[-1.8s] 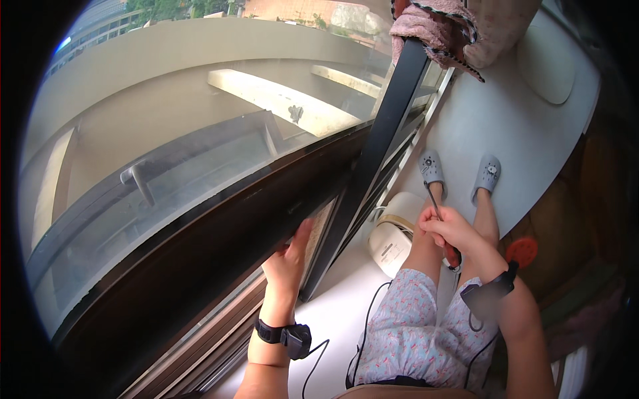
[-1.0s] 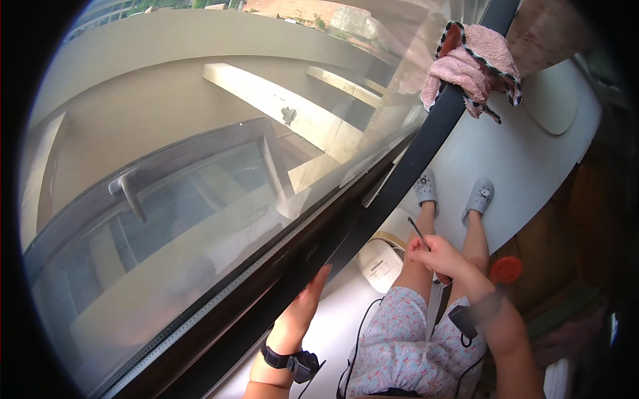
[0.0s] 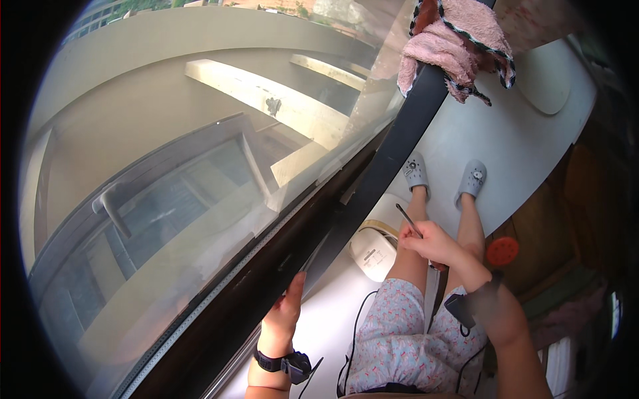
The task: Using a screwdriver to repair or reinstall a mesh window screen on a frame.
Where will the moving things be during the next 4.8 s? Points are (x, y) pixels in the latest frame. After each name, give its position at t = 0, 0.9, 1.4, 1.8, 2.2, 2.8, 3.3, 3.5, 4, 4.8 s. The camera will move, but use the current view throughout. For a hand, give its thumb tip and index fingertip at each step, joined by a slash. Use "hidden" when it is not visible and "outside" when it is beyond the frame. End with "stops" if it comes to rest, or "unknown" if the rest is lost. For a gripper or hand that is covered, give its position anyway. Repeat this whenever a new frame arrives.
red-handled screwdriver: (420, 236) (421, 222) (412, 214) (393, 189) (415, 174) (414, 183) (420, 177) (438, 162) (462, 165) (448, 160)
left hand: (302, 275)/(291, 261) (249, 269)/(238, 261) (238, 271)/(225, 259) (350, 222)/(332, 217) (362, 212)/(339, 215) (364, 210)/(363, 220) (360, 218)/(357, 215) (355, 217)/(357, 217) (355, 223)/(348, 223) (379, 207)/(365, 192)
right hand: (402, 240)/(403, 241) (407, 225)/(407, 227) (406, 222)/(400, 215) (395, 203)/(383, 195) (414, 184)/(405, 182) (414, 193)/(405, 191) (420, 188)/(412, 185) (435, 177)/(426, 170) (455, 172)/(446, 162) (449, 175)/(438, 167)

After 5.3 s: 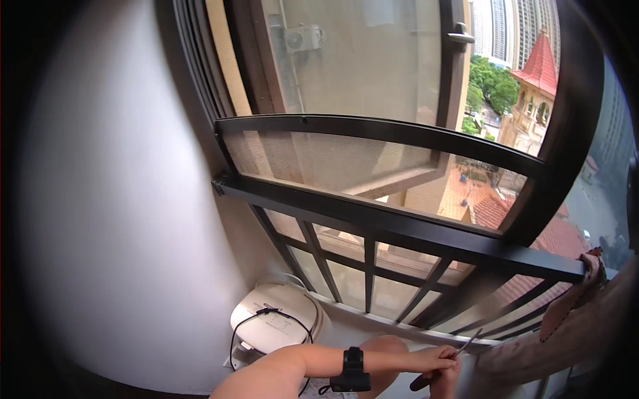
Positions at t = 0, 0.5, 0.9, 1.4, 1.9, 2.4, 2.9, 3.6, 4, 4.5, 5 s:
red-handled screwdriver: (451, 357) (409, 381) (426, 378) (428, 378) (430, 379) (446, 341) (437, 296) (435, 308) (419, 323) (413, 313) (454, 294)
small metal screw: hidden hidden hidden hidden hidden (471, 259) (471, 246) hidden hidden (468, 254) (462, 238)
left hand: (455, 365)/(458, 355) (450, 349)/(445, 353) (437, 352)/(435, 353) (452, 342)/(454, 339) (461, 357)/(459, 354) (464, 264)/(470, 257) (465, 250)/(471, 248) (476, 248)/(476, 246) (470, 258)/(473, 256) (463, 259)/(466, 252) (465, 236)/(466, 238)
right hand: (441, 359)/(442, 353) (408, 381)/(413, 379) (426, 377)/(429, 378) (425, 375)/(429, 377) (427, 378)/(429, 378) (436, 347)/(452, 331) (432, 307)/(445, 298) (429, 322)/(444, 311) (416, 335)/(426, 324) (410, 324)/(424, 308) (444, 305)/(465, 296)

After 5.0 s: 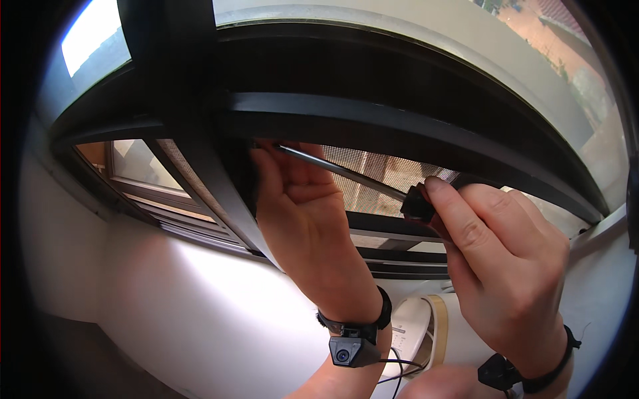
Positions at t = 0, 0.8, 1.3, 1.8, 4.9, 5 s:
red-handled screwdriver: (411, 201) (381, 190) (359, 195) (371, 196) (418, 137) (423, 134)
small metal screw: (273, 145) (254, 145) hidden hidden hidden hidden
left hand: (248, 153)/(263, 141) (258, 151)/(269, 142) (246, 160)/(257, 141) (255, 157)/(267, 142) (365, 125)/(378, 113) (366, 124)/(379, 112)
right hand: (457, 230)/(431, 180) (446, 226)/(425, 176) (431, 248)/(408, 186) (432, 241)/(415, 185) (508, 173)/(500, 147) (508, 171)/(501, 147)

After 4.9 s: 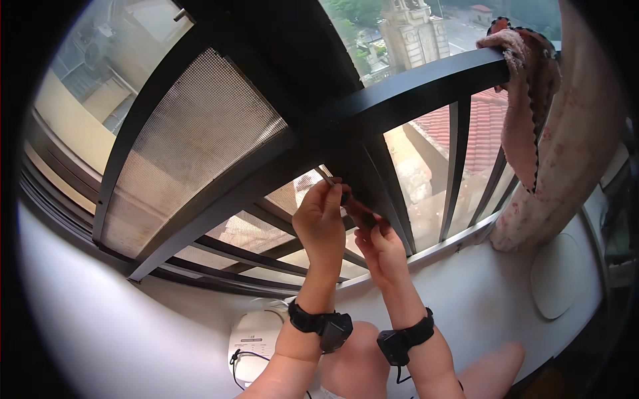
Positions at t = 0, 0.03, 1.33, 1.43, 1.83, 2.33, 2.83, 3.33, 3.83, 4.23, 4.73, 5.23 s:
red-handled screwdriver: (346, 199) (349, 198) (368, 212) (369, 210) (377, 209) (380, 207) (357, 208) (338, 202) (325, 206) (318, 211) stops
left hand: (339, 187)/(342, 182) (340, 187)/(343, 182) (382, 217)/(369, 209) (381, 216)/(371, 208) (381, 219)/(377, 205) (386, 221)/(383, 205) (371, 219)/(369, 204) (356, 215)/(352, 198) (334, 216)/(330, 203) (333, 219)/(337, 210) (334, 227)/(323, 207) (345, 233)/(330, 207)
right hand: (380, 224)/(376, 212) (380, 224)/(376, 212) (382, 222)/(369, 209) (380, 226)/(372, 211) (396, 222)/(375, 215) (401, 221)/(384, 218) (383, 226)/(369, 225) (385, 222)/(364, 218) (366, 231)/(354, 224) (348, 240)/(349, 228) (357, 239)/(353, 227) (356, 241)/(353, 229)

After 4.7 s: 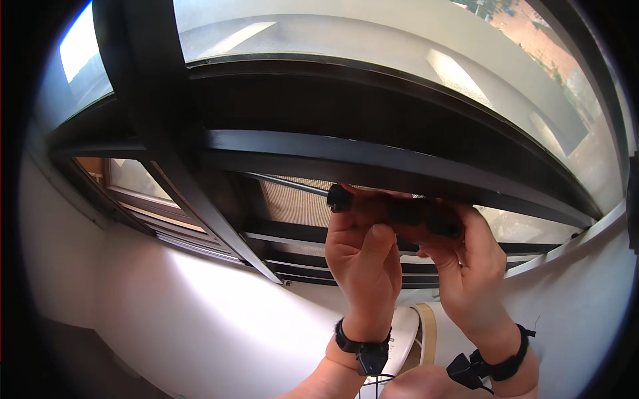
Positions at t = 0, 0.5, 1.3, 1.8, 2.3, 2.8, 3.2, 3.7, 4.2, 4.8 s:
red-handled screwdriver: (342, 198) (337, 201) (338, 214) (331, 212) (382, 258) hidden hidden hidden hidden hidden
left hand: (367, 227)/(363, 191) (395, 232)/(365, 189) (368, 253)/(370, 209) (361, 243)/(352, 195) (338, 265)/(404, 227) unknown
right hand: (430, 239)/(438, 211) (429, 243)/(442, 215) (399, 266)/(425, 221) (416, 237)/(402, 230) (471, 267)/(444, 268) unknown

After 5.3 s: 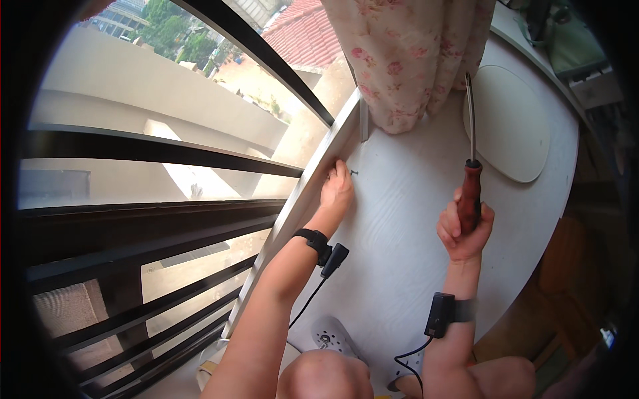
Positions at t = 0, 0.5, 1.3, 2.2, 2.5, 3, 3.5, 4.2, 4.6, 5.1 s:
left hand: (341, 178)/(340, 163) (341, 179)/(341, 178) unknown

